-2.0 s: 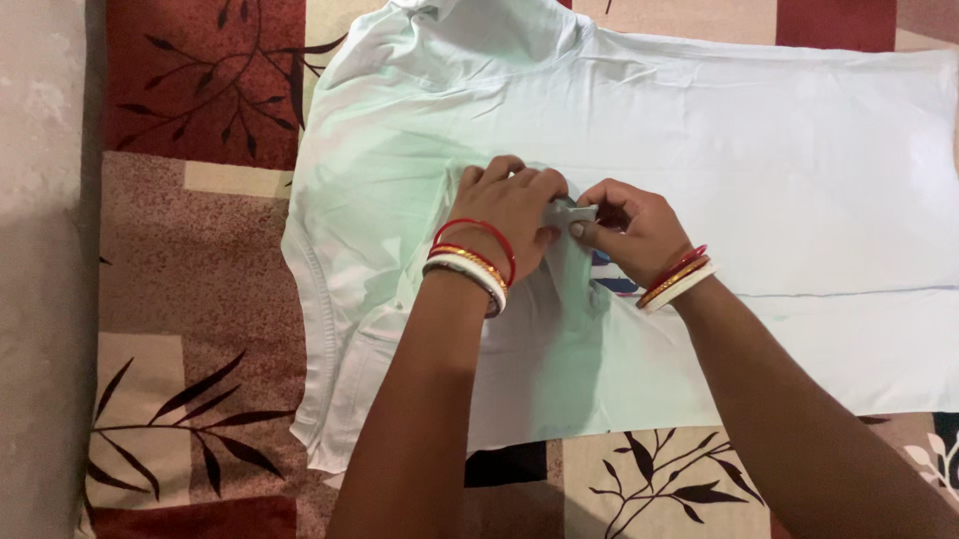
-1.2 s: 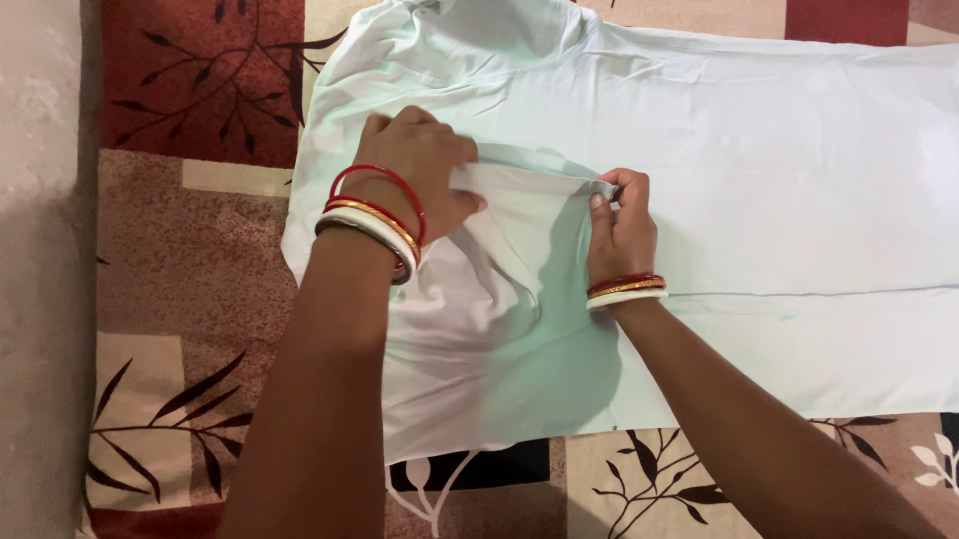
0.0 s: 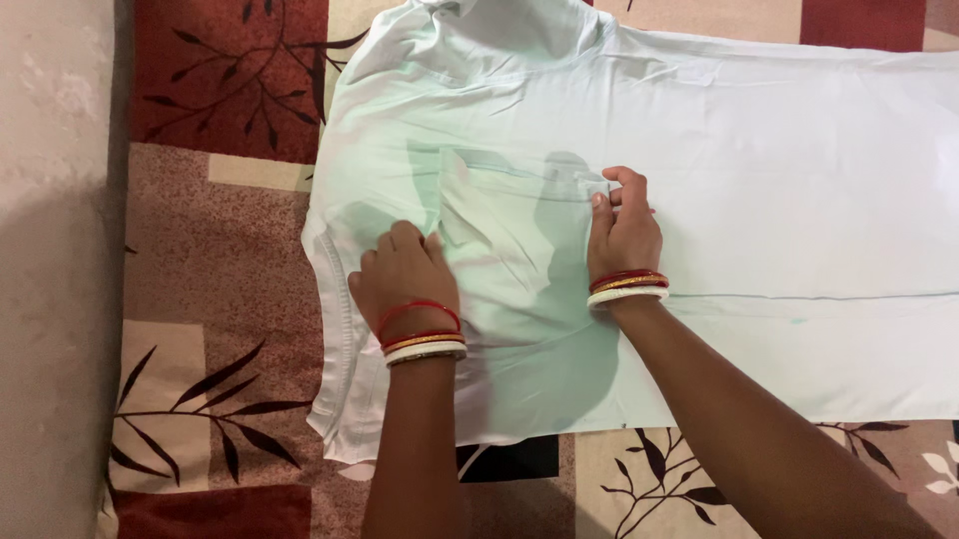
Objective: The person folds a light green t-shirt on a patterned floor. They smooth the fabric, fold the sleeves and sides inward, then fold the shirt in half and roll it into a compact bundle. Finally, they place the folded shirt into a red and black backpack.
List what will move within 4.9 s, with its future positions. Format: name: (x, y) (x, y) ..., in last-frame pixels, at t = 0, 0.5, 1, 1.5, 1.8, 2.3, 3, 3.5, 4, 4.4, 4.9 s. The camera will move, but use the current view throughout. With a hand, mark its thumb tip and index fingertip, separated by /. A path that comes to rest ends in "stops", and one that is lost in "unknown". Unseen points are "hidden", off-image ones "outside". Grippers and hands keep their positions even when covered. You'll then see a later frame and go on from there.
light green t-shirt: (632, 232) (635, 237) (631, 240) (634, 250) (636, 257) (639, 258) (582, 236) (576, 224) stops
left hand: (429, 237)/(415, 251) (429, 215)/(412, 220) (434, 168)/(420, 161) (407, 303)/(382, 303) (403, 361)/(365, 361) (372, 367)/(359, 375) (448, 342)/(405, 326) (457, 323)/(370, 291) (448, 323)/(360, 300) (409, 337)/(330, 310) (402, 340)/(329, 309)
right hand: (601, 198)/(611, 176) (597, 200)/(602, 191) (602, 201)/(606, 196) (613, 205)/(625, 189) (570, 323)/(570, 304) (511, 446)/(478, 416) (431, 197)/(439, 150) (443, 133)/(456, 110) (435, 142)/(419, 127) (372, 231)/(361, 222) (463, 378)/(438, 328)

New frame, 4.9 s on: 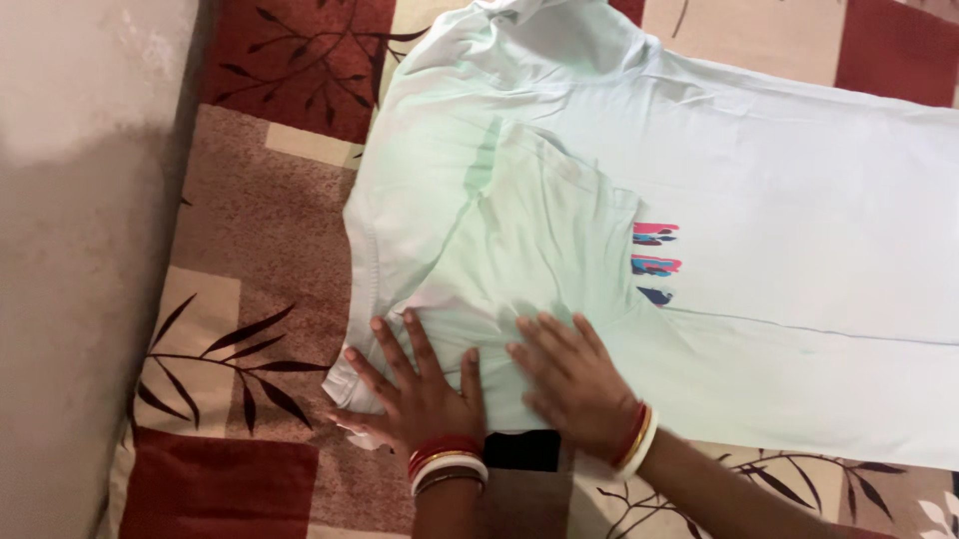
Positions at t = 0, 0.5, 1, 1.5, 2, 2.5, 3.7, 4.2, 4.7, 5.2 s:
light green t-shirt: (656, 255) (699, 282) (700, 278) (686, 285) (670, 275) (664, 271) (628, 269) stops
left hand: (470, 349)/(405, 310) (465, 355)/(417, 315) (465, 358)/(419, 317) (465, 360)/(419, 317) (566, 319)/(551, 303) (665, 333)/(656, 329) (656, 383)/(661, 333) (739, 402)/(756, 358) (741, 402)/(758, 354) (732, 404)/(753, 350)
right hand: (525, 395)/(508, 342) (580, 420)/(583, 355) (628, 387)/(643, 326) (666, 400)/(671, 342) (684, 413)/(670, 375) (679, 417)/(659, 385) (719, 398)/(718, 349) (822, 355)/(821, 346) (815, 347)/(821, 347) (808, 384)/(819, 336)

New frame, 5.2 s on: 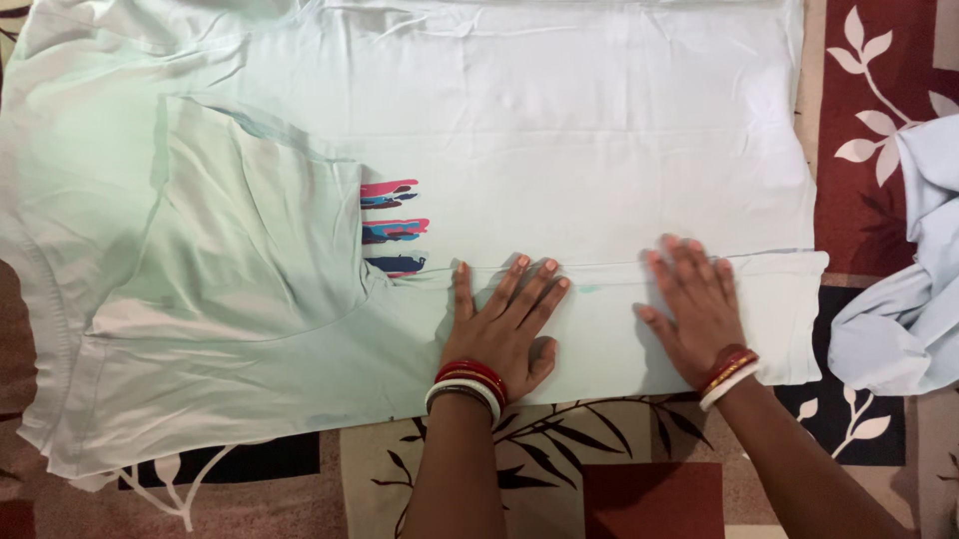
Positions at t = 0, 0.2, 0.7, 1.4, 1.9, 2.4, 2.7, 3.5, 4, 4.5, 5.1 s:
light green t-shirt: (412, 213) (414, 211) (412, 211) (413, 211) (417, 212) (413, 221) (424, 221) (432, 226) (434, 227) (418, 220) (417, 225)
left hand: (547, 344)/(560, 280) (544, 338)/(561, 278) (535, 340)/(560, 283) (532, 340)/(556, 283) stops
right hand: (640, 303)/(654, 246) (636, 347)/(644, 289) (679, 345)/(689, 293) (770, 167)/(811, 147) (795, 135)/(836, 101) (750, 144)/(771, 131) (758, 141)/(795, 103) (774, 50)/outside (802, 16)/outside (682, 144)/(702, 87) (692, 168)/(718, 114)

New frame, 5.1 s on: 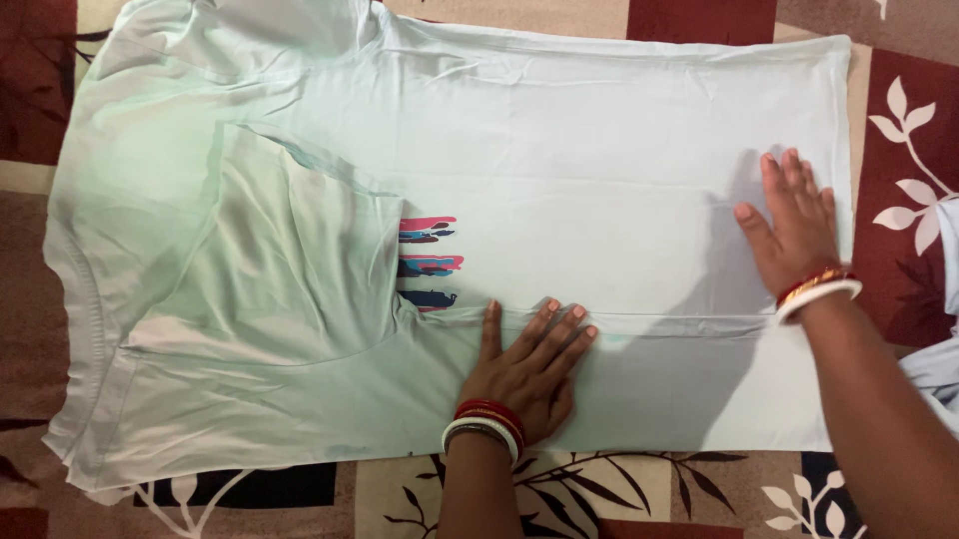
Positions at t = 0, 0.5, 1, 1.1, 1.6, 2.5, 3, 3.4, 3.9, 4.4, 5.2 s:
light green t-shirt: (454, 252) (458, 244) (466, 243) (470, 246) (464, 248) (476, 262) (458, 251) (451, 240) (421, 246) (423, 201) (455, 147)
left hand: (562, 379)/(589, 326) (561, 374)/(593, 322) (568, 376)/(597, 323) (572, 378)/(599, 324) (496, 384)/(504, 327) (438, 415)/(425, 355) (330, 387)/(283, 333) (210, 379)/(147, 334) (168, 219)/(118, 167) outside outside
right hand: (733, 209)/(759, 154) (652, 328)/(667, 271) (609, 369)/(625, 308) (620, 371)/(634, 310) (611, 357)/(631, 298) (552, 383)/(568, 320) (516, 379)/(533, 310) (528, 356)/(544, 291) (525, 269)/(562, 203) (526, 136)/(551, 71) outside

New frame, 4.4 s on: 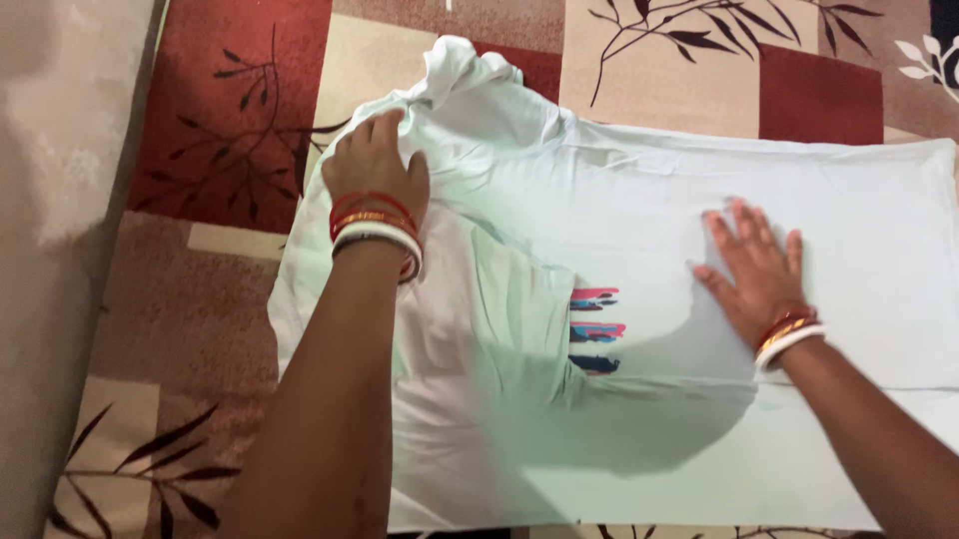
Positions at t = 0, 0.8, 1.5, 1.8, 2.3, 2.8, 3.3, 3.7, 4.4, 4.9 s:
light green t-shirt: (614, 326) (615, 275) (599, 384) (604, 439) (616, 457) (627, 480) (621, 471) (636, 464) (620, 434) (604, 395)
left hand: (420, 161)/(399, 114) (469, 1)/outside (365, 354)/(357, 329) (404, 482)/(380, 398) outside outside/(371, 510) outside outside (307, 242)/(279, 263) (307, 239)/(306, 215)
right hand: (699, 268)/(714, 215) (809, 152)/(828, 127) (875, 329)/(854, 303) (910, 410)/(888, 372) outside/(952, 420) outside (504, 526)/(495, 478) outside outside/(380, 463) (411, 500)/(367, 473)

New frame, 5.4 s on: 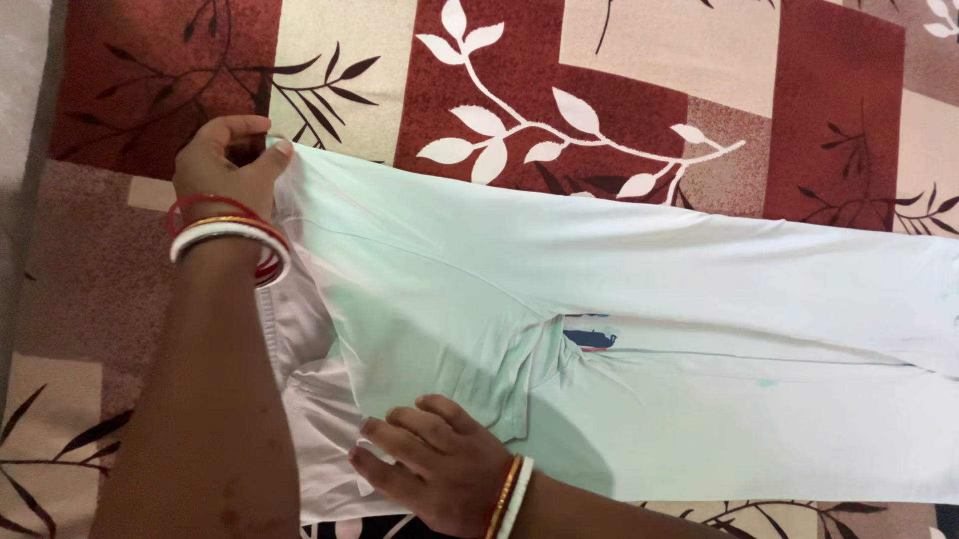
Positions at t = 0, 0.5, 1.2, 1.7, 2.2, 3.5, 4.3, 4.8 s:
light green t-shirt: (608, 350) (606, 358) (609, 383) (607, 383) (604, 381) (594, 394) (551, 393) (551, 392)
left hand: (288, 151)/(266, 129) (274, 150)/(251, 127) (372, 303)/(353, 238) (375, 303)/(355, 239) (368, 302)/(349, 237) (575, 292)/(580, 234) (568, 299)/(575, 245) (565, 294)/(574, 242)
right hand: (385, 483)/(358, 458) (366, 520)/(330, 495) (499, 498)/(485, 483) (363, 526)/(334, 497) (454, 390)/(435, 361) (698, 365)/(671, 342) (907, 264)/(916, 286) (925, 265)/(936, 280)

